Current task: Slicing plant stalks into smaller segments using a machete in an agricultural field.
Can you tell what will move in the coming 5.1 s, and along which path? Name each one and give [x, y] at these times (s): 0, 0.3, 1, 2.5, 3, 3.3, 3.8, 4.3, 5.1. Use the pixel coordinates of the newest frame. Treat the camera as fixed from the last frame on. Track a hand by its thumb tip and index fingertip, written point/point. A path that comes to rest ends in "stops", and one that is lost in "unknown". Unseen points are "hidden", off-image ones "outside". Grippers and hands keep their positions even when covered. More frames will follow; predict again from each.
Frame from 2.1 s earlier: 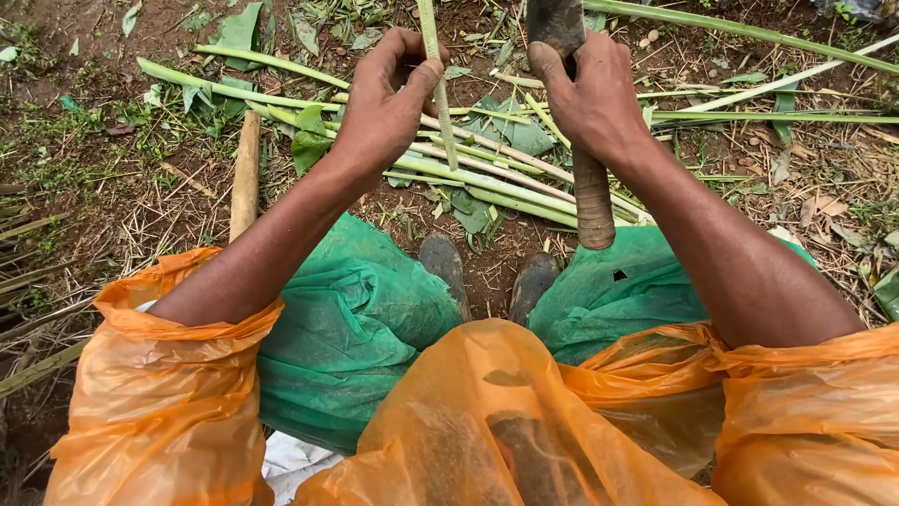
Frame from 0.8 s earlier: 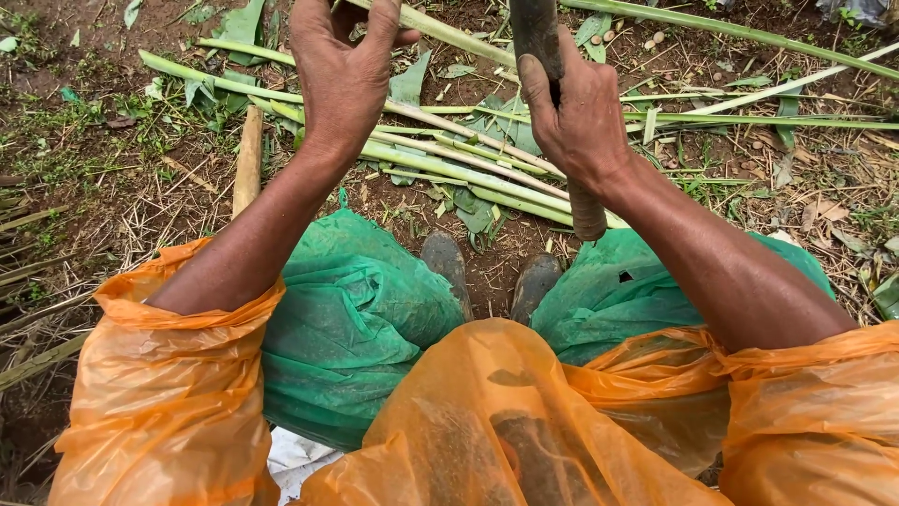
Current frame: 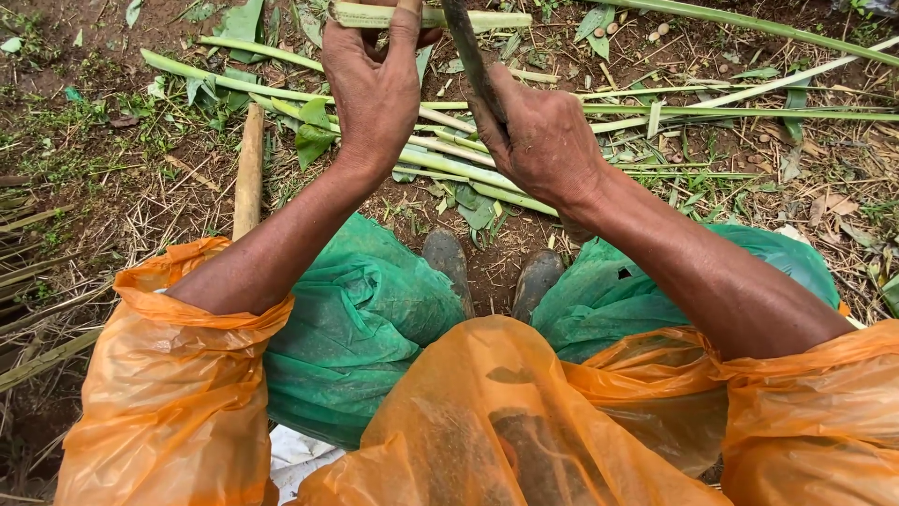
machete with wooden handle: [492, 98] [545, 68] [500, 95] [522, 84] [505, 97] [554, 65] [540, 75] [556, 63] [587, 36]
short pale green stalk piece: [428, 18] [411, 5] [347, 12] hidden hidden hidden hidden hidden [516, 22]
left hand: outside/[417, 1] outside outside outside outside unknown
right hand: [472, 100]/[479, 87] [531, 65]/[534, 54] [484, 93]/[493, 93] [505, 78]/[509, 62] [484, 94]/[488, 72] [533, 49]/[532, 38] [516, 62]/[525, 24] [534, 52]/[536, 43] [554, 27]/[577, 49]

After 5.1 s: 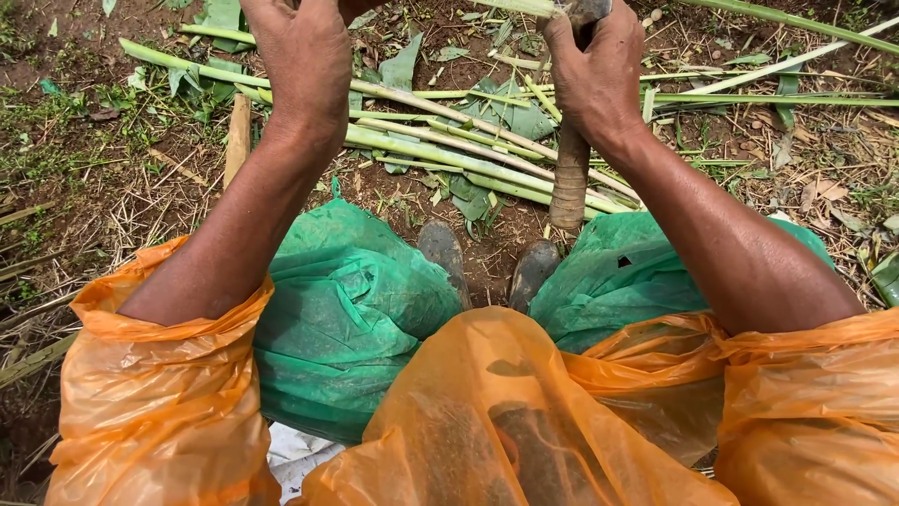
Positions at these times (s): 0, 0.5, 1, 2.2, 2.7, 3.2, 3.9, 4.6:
machete with wooden handle: [584, 20] [593, 8] [509, 70] [540, 49] [562, 36] [536, 50] [504, 87] [526, 59]
short pale green stalk piece: [513, 4] hidden hidden hidden hidden hidden [422, 45] [446, 65]
right hand: [551, 10]/[574, 34] outside/[587, 19] [489, 72]/[493, 49] [520, 37]/[522, 20] [549, 32]/[547, 35] [508, 40]/[515, 1] [461, 93]/[472, 65] [509, 40]/[511, 56]

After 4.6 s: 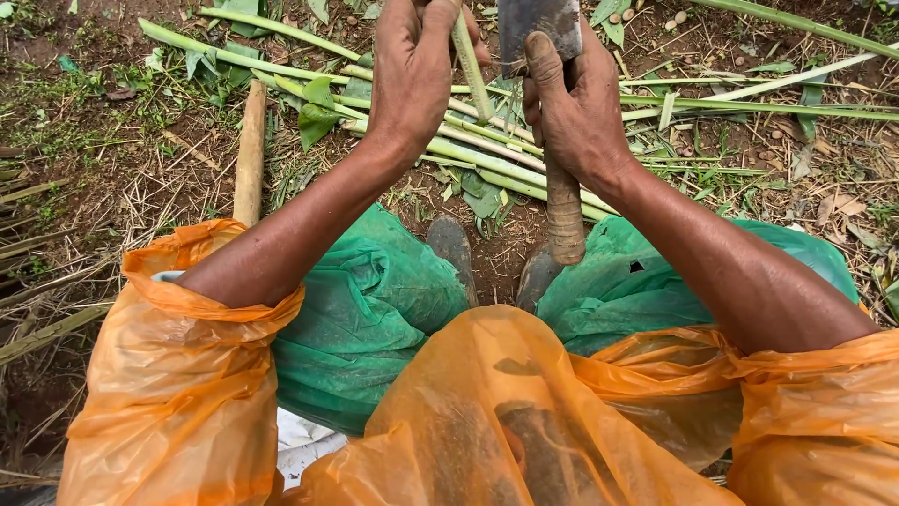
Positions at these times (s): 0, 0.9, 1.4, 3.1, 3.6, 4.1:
machete with wooden handle: [549, 56] [548, 40] [528, 51] [526, 65] [495, 101] [574, 55]
short pale green stalk piece: [468, 59] [458, 11] [445, 11] hidden [444, 21] hidden
left hand: outside/[464, 11] [438, 31]/outside [434, 22]/[457, 39] [436, 21]/outside [427, 44]/[421, 28] [399, 24]/[393, 24]
right hand: [533, 36]/[533, 53] [535, 53]/[548, 43] [514, 59]/[531, 57] [561, 59]/[548, 44] [531, 89]/[512, 85] [570, 74]/[579, 75]

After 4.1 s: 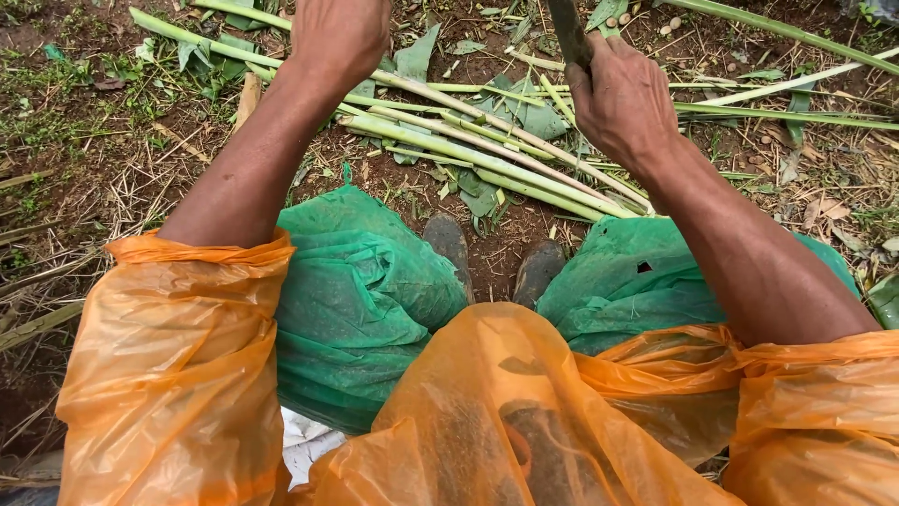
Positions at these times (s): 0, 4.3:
machete with wooden handle: [577, 51] [563, 70]
left hand: [402, 14]/[396, 14] outside/[445, 11]
right hand: [573, 69]/[581, 71] [559, 80]/[571, 95]

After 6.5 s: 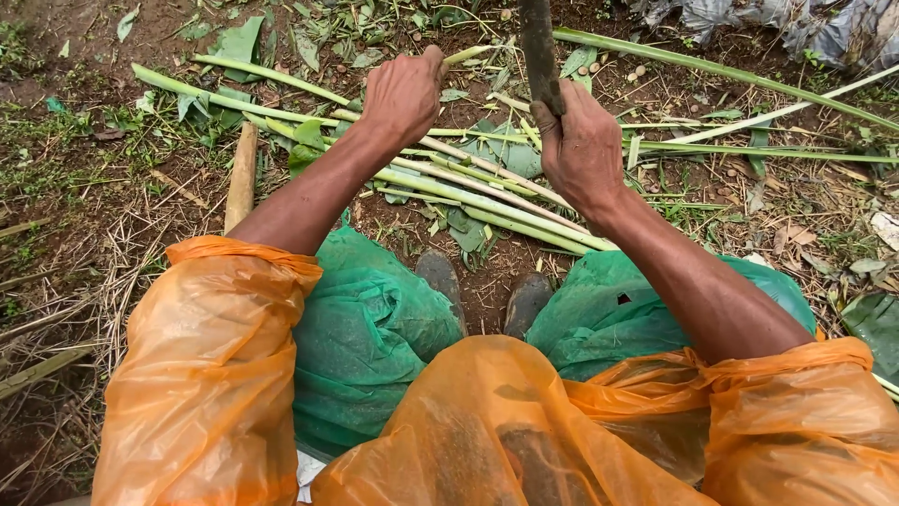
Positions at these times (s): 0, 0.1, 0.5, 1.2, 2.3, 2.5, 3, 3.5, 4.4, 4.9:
machete with wooden handle: [546, 96] [537, 101] [544, 108] [539, 119] [529, 116] [547, 96] [545, 93] [536, 98] [568, 85] [514, 111]
short pale green stalk piece: [457, 58] [470, 55] [473, 69] [474, 57] [482, 59] [470, 24] [474, 19] [483, 33] [514, 69] [498, 63]
left hand: [445, 66]/[429, 86] [454, 61]/[438, 81] [463, 62]/[449, 82] [462, 62]/[455, 84] [463, 51]/[453, 74] [453, 34]/[449, 61] [454, 29]/[462, 62] [471, 42]/[470, 75] [510, 76]/[501, 100] [471, 63]/[466, 76]
right hand: [541, 110]/[545, 109] [530, 112]/[535, 111] [535, 112]/[539, 118] [540, 134]/[542, 137] [524, 132]/[527, 140] [537, 112]/[543, 122] [534, 113]/[542, 120] [528, 116]/[537, 116] [553, 89]/[558, 94] [503, 127]/[518, 126]

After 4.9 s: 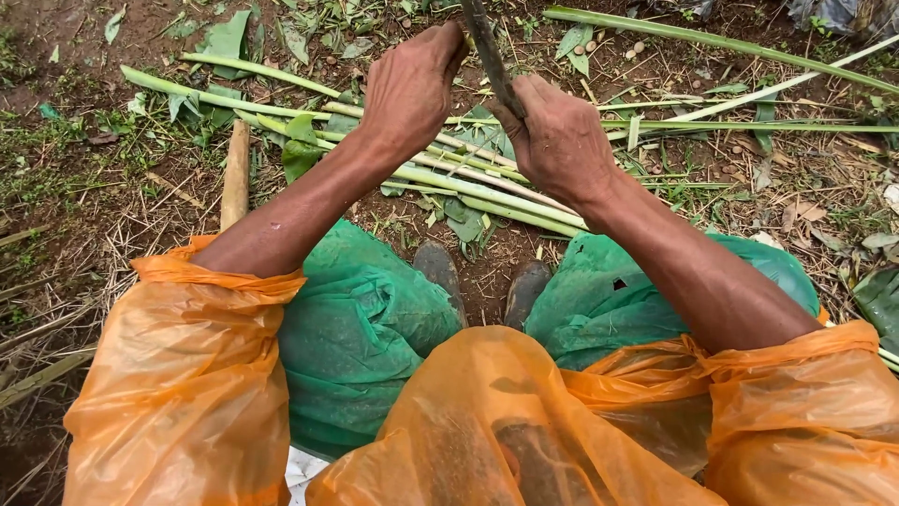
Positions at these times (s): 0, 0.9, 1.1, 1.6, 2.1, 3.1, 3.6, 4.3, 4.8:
machete with wooden handle: [506, 93] [504, 100] [511, 70] [512, 93] [537, 63] [556, 71] [582, 74] [594, 102] [596, 35]
short pale green stalk piece: [487, 43] [459, 34] [507, 87] [462, 22] [531, 81] hidden hidden hidden hidden
thin green stalk strip: hidden hidden hidden hidden hidden hidden hidden [555, 155] outside
left hand: [459, 44]/[454, 58] [446, 38]/[440, 64] [492, 70]/[485, 102] [452, 27]/[448, 60] [524, 85]/[510, 123] [470, 57]/[457, 66] unknown
right hand: [494, 111]/[510, 109] [494, 109]/[511, 104] [504, 88]/[518, 95] [495, 107]/[511, 102] [532, 79]/[534, 84] [536, 68]/[551, 82] [587, 96]/[593, 68] [587, 122]/[595, 114] [585, 54]/[597, 46]

